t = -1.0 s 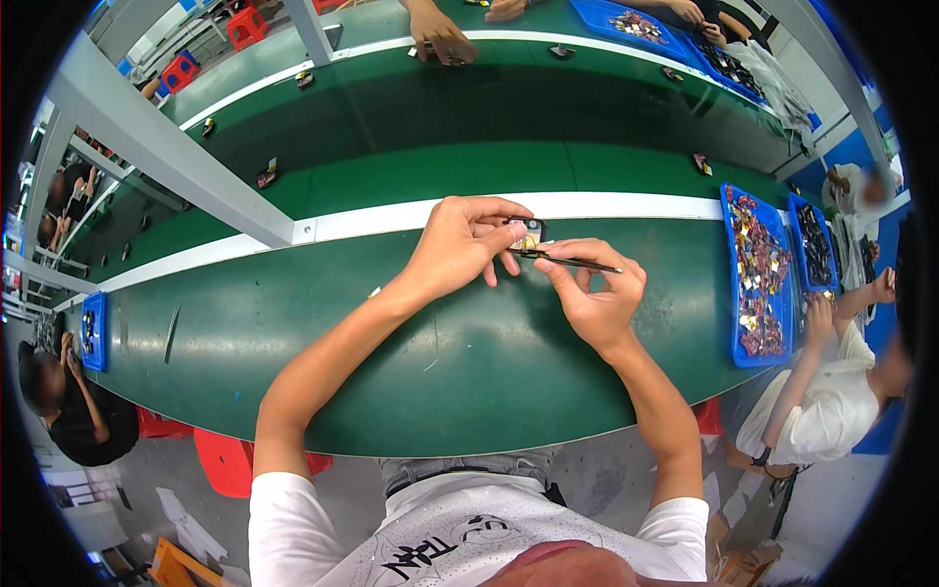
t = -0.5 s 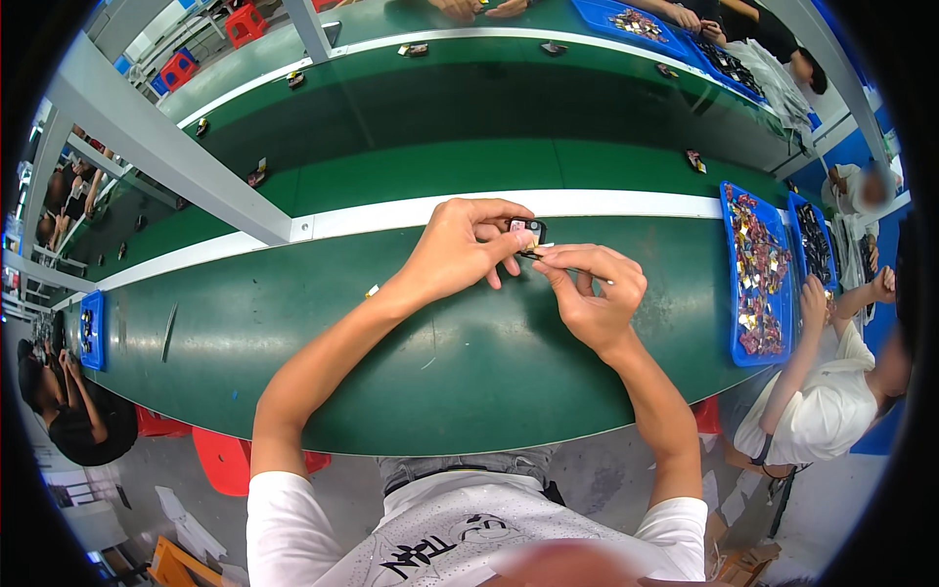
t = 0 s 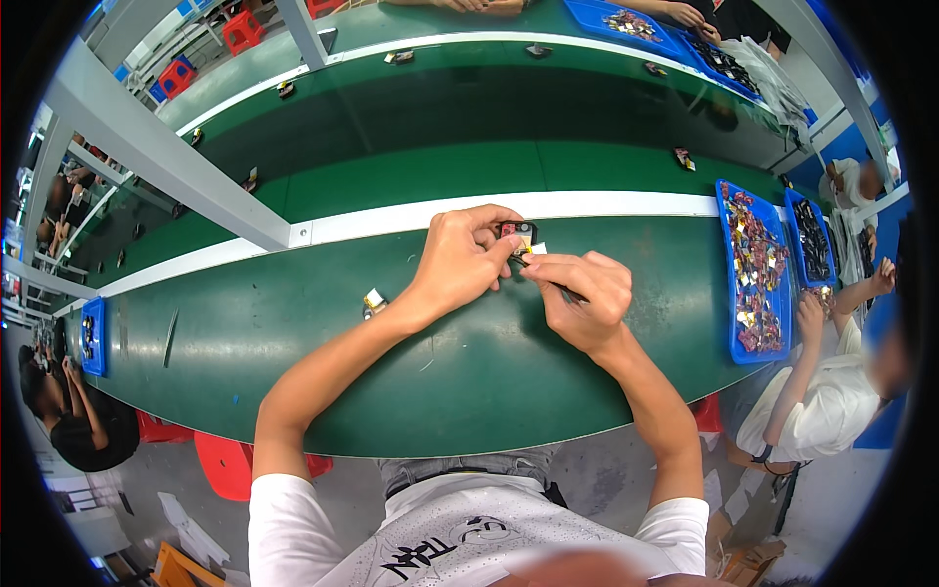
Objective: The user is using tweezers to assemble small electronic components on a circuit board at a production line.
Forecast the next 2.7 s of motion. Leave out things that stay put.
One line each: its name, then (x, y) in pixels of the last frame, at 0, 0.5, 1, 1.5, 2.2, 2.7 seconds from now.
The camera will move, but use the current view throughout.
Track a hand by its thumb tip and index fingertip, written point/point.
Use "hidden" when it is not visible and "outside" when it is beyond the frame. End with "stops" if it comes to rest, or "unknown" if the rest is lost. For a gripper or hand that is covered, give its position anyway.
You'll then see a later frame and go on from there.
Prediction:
black tweezers: (560, 288) (570, 242) (563, 248) (561, 248) (571, 228) (565, 239)
small black electronic module with battery: (521, 239) (384, 142) (347, 163) stops
small black electronic module with battery: (374, 304) (374, 304) (379, 316) (412, 311) (503, 241) (511, 242)
left hand: (516, 239)/(520, 227) (393, 137)/(387, 132) (371, 328)/(353, 338) (405, 300)/(388, 298) (491, 229)/(485, 226) (501, 229)/(498, 222)
right hand: (543, 267)/(537, 272) (554, 236)/(561, 232) (546, 244)/(555, 237) (544, 244)/(553, 237) (547, 235)/(558, 224) (541, 246)/(552, 238)

